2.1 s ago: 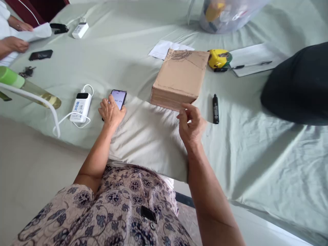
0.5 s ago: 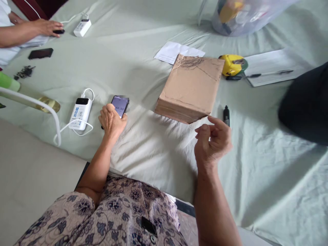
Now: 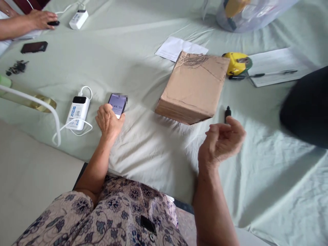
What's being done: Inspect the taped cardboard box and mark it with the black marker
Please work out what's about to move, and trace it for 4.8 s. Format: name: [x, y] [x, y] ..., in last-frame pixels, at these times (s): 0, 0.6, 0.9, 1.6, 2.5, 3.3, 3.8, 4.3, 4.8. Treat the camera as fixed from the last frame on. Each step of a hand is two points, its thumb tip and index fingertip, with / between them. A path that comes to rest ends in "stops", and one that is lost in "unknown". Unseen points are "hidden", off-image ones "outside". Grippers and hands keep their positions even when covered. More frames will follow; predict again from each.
taped cardboard box with scribbles: [193, 87] [193, 87] [189, 90] [189, 93] [193, 95] [187, 98] [181, 91] [185, 91] [178, 90]
left hand: [122, 115]/[111, 107] [170, 116]/[155, 87] [170, 119]/[159, 101] [165, 120]/[156, 96] [174, 129]/[183, 115] [154, 112]/[162, 110] [156, 111]/[150, 102] [170, 117]/[146, 99] [161, 110]/[138, 85]
right hand: [213, 128]/[225, 119] [187, 125]/[206, 112] [185, 125]/[201, 114] [198, 127]/[213, 110] [177, 129]/[179, 118] [236, 118]/[230, 113] [193, 122]/[198, 121] [178, 118]/[204, 120] [208, 131]/[204, 129]

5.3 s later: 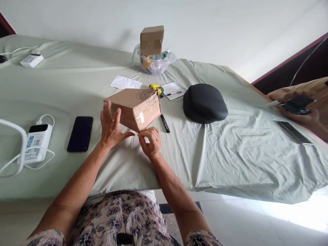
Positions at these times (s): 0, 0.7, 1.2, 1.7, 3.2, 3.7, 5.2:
taped cardboard box with scribbles: [133, 109] [132, 108] [139, 117] [131, 107] [137, 112] [135, 115] [131, 109]
left hand: [135, 134]/[120, 108] [135, 131]/[135, 120] [132, 139]/[123, 115] [120, 130]/[107, 104] [120, 124]/[112, 115] [126, 125]/[111, 107] [125, 126]/[123, 114]
right hand: [139, 134]/[139, 136] [129, 136]/[135, 134] [166, 125]/[162, 120] [164, 120]/[160, 116] [154, 124]/[158, 116] [151, 129]/[156, 117] [148, 124]/[146, 123]

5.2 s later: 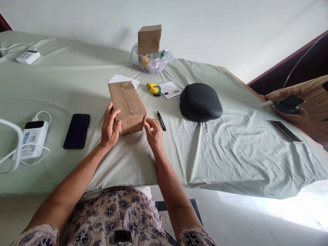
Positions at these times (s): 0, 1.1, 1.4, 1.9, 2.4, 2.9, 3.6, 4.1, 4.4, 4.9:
taped cardboard box with scribbles: [128, 107] [131, 107] [133, 109] [131, 108] [133, 108] [134, 101] [134, 99] [131, 104] [133, 110] [132, 104]
left hand: [120, 123]/[119, 111] [127, 125]/[106, 105] [122, 122]/[109, 103] [109, 113]/[114, 111] [106, 109]/[116, 110] [108, 110]/[124, 112] [123, 123]/[114, 109] [116, 118]/[112, 105] [115, 119]/[113, 104] [113, 117]/[107, 104]
right hand: [144, 122]/[142, 120] [126, 135]/[127, 126] [137, 126]/[141, 117] [160, 119]/[156, 117] [166, 118]/[159, 112] [132, 128]/[136, 117] [126, 134]/[139, 114] [149, 119]/[150, 117] [160, 118]/[157, 117] [153, 122]/[149, 119]

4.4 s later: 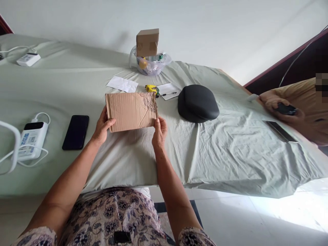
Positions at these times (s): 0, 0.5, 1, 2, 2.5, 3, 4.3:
taped cardboard box with scribbles: [131, 111] [130, 106] [127, 104] [119, 104] [123, 102] [124, 103] [121, 107]
left hand: [114, 120]/[112, 105] [112, 118]/[106, 106] [109, 118]/[100, 101] [107, 115]/[92, 101] [126, 128]/[106, 105] [117, 121]/[110, 104] [99, 115]/[103, 103]
right hand: [158, 119]/[155, 118] [151, 122]/[148, 120] [141, 126]/[156, 112] [131, 132]/[136, 126] [127, 132]/[132, 127] [146, 122]/[145, 120] [135, 130]/[136, 120]

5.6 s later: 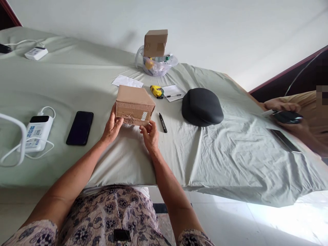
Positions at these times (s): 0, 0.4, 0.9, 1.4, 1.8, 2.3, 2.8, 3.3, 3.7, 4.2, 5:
black marker: [163, 122] [163, 122] [163, 122] [156, 123] [170, 125] [133, 133] [137, 134] [165, 121] [156, 124] [156, 123] [155, 119]
left hand: [123, 118]/[116, 102] [122, 118]/[118, 106] [122, 119]/[118, 105] [119, 115]/[116, 104] [119, 116]/[117, 107] [111, 112]/[122, 109] [109, 111]/[119, 110] [110, 112]/[118, 112] [115, 113]/[120, 113] [92, 113]/[90, 108] [78, 127]/[73, 120]
right hand: [140, 126]/[145, 121] [140, 127]/[143, 123] [161, 123]/[165, 118] [151, 127]/[153, 123] [167, 124]/[171, 123] [130, 135]/[127, 131] [133, 134]/[132, 132] [159, 124]/[163, 116] [149, 126]/[154, 120] [151, 127]/[155, 121] [151, 127]/[152, 121]

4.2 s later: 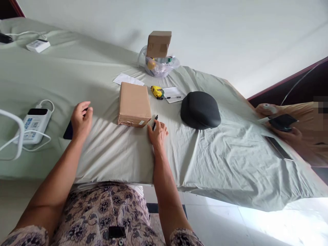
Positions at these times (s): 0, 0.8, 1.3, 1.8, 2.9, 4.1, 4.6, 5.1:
black marker: [155, 123] [153, 118] [153, 118] [153, 118] [153, 118] [153, 118] [159, 122] [160, 117]
black smartphone: [72, 130] [82, 124] [89, 124] [96, 125] [126, 135] [83, 128] stops
left hand: [91, 109]/[90, 103] [76, 122]/[72, 114] unknown
right hand: [149, 126]/[154, 121] [150, 125]/[151, 120] [132, 131]/[128, 129] [123, 138]/[121, 134] [127, 164]/[129, 159] [154, 125]/[155, 123] [155, 128]/[157, 126] [152, 126]/[155, 117]

